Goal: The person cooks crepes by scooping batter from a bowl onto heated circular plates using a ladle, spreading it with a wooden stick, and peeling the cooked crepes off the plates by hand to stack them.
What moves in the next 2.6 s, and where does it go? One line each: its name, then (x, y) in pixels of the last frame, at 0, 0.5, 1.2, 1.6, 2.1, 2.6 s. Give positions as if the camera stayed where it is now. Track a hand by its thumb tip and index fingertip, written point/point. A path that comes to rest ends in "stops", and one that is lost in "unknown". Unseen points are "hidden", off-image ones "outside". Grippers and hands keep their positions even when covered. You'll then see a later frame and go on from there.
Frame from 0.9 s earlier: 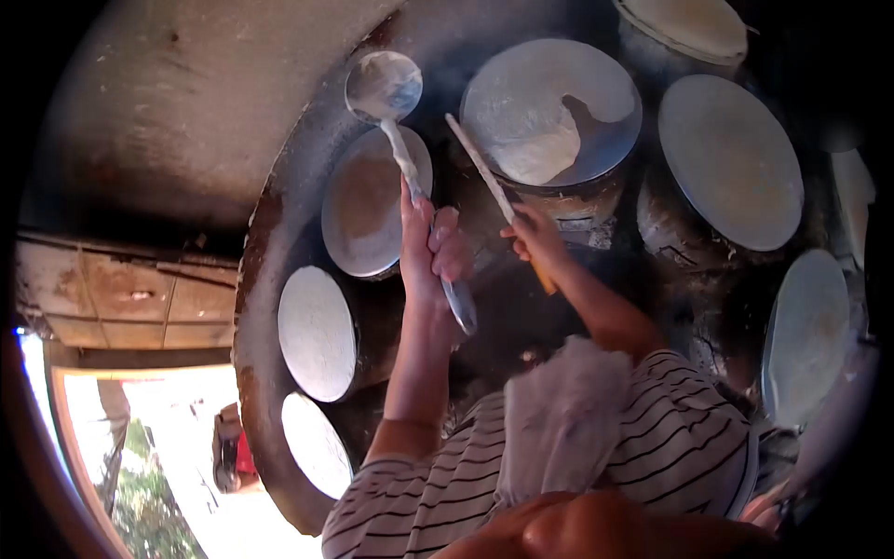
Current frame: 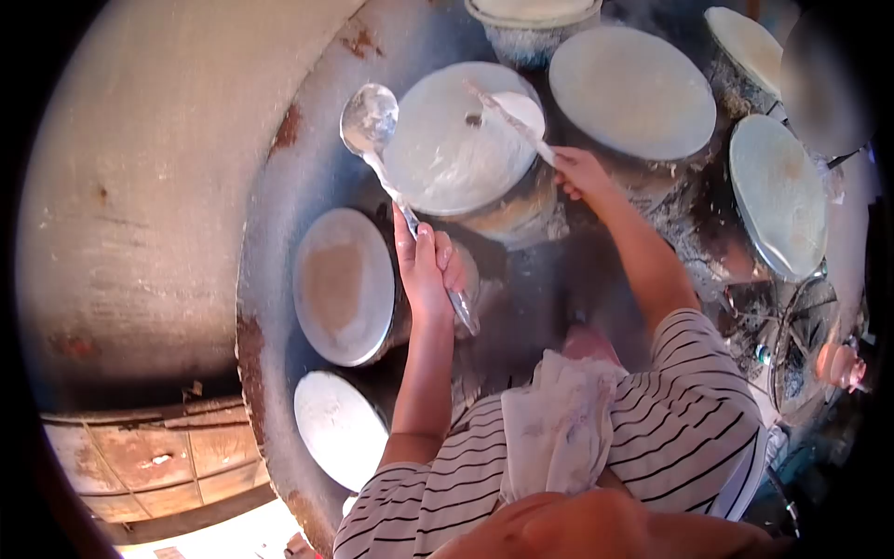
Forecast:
metal ladle: (397, 196) (460, 104) (459, 120) (456, 135) (582, 159) (706, 112)
wooden spreading stick: (524, 131) (549, 111) (539, 159) (530, 136) (746, 200) (837, 142)
cooked round crepe: (778, 196) (778, 196) (778, 196) (778, 196) (782, 192) (801, 155)
left hand: (422, 230)/(400, 202) (475, 131)/(462, 111) (465, 124)/(471, 136) (453, 142)/(447, 162) (559, 158)/(558, 181) (692, 109)/(698, 130)
right hand: (560, 169)/(551, 161) (572, 142)/(561, 123) (570, 189)/(564, 176) (561, 166)/(553, 151) (781, 253)/(782, 246) (848, 183)/(852, 181)

